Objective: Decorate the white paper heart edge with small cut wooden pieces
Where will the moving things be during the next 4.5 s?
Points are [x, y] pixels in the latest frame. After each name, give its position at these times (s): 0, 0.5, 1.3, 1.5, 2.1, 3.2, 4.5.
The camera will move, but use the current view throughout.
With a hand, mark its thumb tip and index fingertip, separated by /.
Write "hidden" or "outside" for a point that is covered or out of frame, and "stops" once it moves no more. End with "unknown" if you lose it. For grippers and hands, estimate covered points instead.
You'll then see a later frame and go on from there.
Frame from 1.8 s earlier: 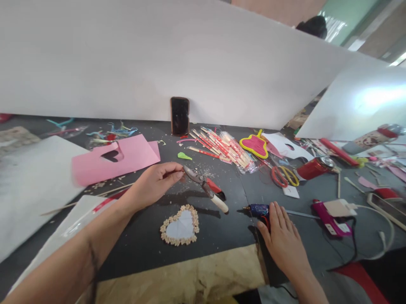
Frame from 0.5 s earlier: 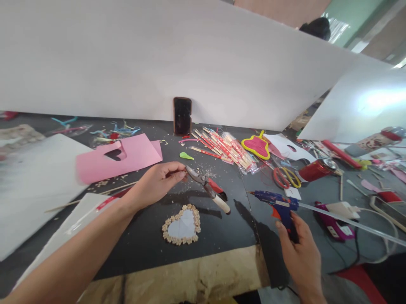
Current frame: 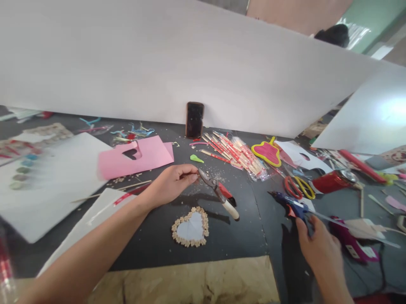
pruning shears with red and white handles: [218, 191] [217, 187] [216, 177] [215, 180] [215, 181] [218, 183] [217, 185]
left hand: [198, 175]/[202, 180] [198, 174]/[201, 180] [197, 167]/[201, 175] [196, 166]/[199, 178] [198, 168]/[201, 181] [201, 173]/[205, 183] [201, 171]/[204, 183]
right hand: [302, 217]/[307, 214] [220, 211]/[224, 201] [219, 186]/[217, 179] [217, 188]/[216, 182] [215, 187]/[223, 169] [222, 188]/[220, 170] [223, 192]/[216, 179]

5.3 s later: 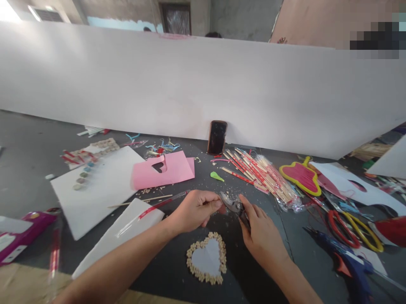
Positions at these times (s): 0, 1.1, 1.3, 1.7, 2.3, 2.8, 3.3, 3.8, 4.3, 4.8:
left hand: [223, 201]/[226, 213] [220, 202]/[223, 213] [221, 202]/[223, 213] [224, 204]/[224, 216] [220, 201]/[220, 209] [221, 203]/[224, 214] [219, 201]/[216, 214] [223, 204]/[224, 217] stops
right hand: [244, 217]/[239, 196] [244, 216]/[240, 196] [244, 217]/[240, 196] [241, 216]/[238, 197] [244, 217]/[240, 201] [243, 218]/[239, 197] [239, 219]/[233, 206] [243, 219]/[239, 196] [243, 223]/[236, 202] [242, 218]/[237, 197]

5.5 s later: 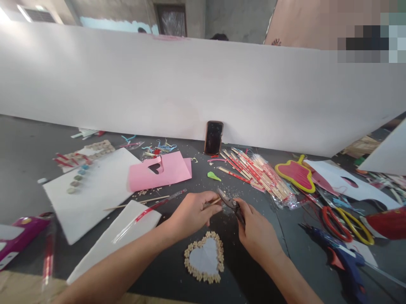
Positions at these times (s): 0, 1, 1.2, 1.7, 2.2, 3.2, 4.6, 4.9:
thin wooden stick: [215, 201] [217, 200] [219, 199] [219, 202] [218, 205] [216, 197] [207, 187] [211, 189]
left hand: [220, 206]/[218, 212] [217, 202]/[218, 214] [216, 202]/[218, 214] [217, 203]/[219, 213] [221, 205]/[222, 216] [219, 198]/[218, 205] [208, 189]/[214, 192] [210, 192]/[217, 193]
right hand: [242, 219]/[235, 201] [239, 221]/[232, 202] [236, 220]/[230, 205] [239, 216]/[235, 196] [241, 221]/[234, 198] [248, 212]/[245, 195] [237, 191]/[238, 194] [239, 201]/[235, 200]

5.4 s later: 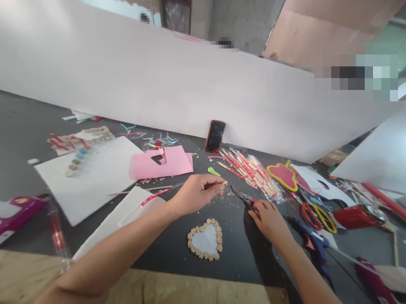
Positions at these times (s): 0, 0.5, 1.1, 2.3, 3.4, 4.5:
pruning shears with red and white handles: [249, 203] [255, 186] [239, 196] [234, 197] stops
left hand: [224, 185]/[227, 188] [224, 184]/[227, 188] [223, 183]/[224, 186] [222, 186]/[221, 195] [223, 189]/[223, 201] [222, 189]/[224, 199]
right hand: [252, 210]/[253, 210] [250, 200]/[249, 196] [250, 213]/[239, 199] [249, 211]/[239, 201] [242, 215]/[236, 190] [243, 213]/[237, 189]

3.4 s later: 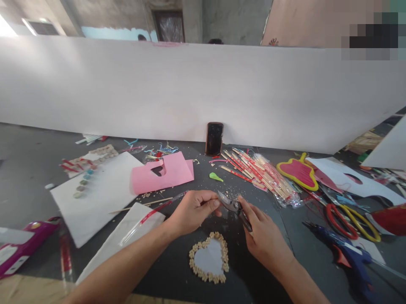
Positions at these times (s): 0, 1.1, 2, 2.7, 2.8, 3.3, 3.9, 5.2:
left hand: [219, 200]/[220, 214] [218, 199]/[222, 210] [218, 199]/[222, 203] [219, 200]/[221, 212] [219, 199]/[222, 211] [218, 200]/[221, 209] [219, 199]/[221, 211] [220, 201]/[221, 205]

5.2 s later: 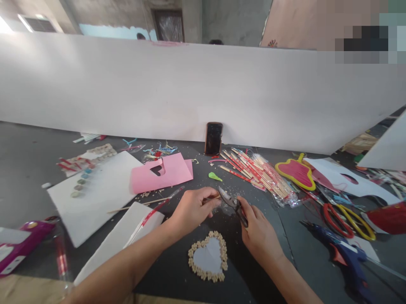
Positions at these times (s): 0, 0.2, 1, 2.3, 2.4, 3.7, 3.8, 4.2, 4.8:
pruning shears with red and white handles: [236, 206] [236, 206] [235, 207] [235, 210] [234, 213] [249, 208] [249, 208] [249, 208] [239, 199]
left hand: [219, 200]/[220, 204] [217, 199]/[220, 207] [219, 198]/[220, 212] [218, 196]/[220, 208] [218, 196]/[220, 207] [205, 176]/[207, 181] [202, 174]/[205, 180] [201, 174]/[204, 180] [203, 176]/[206, 182]
right hand: [246, 220]/[238, 198] [246, 221]/[238, 196] [249, 225]/[237, 199] [243, 225]/[234, 201] [239, 223]/[232, 202] [235, 166]/[234, 166] [226, 162]/[228, 160] [221, 160]/[224, 155] [235, 199]/[234, 200]

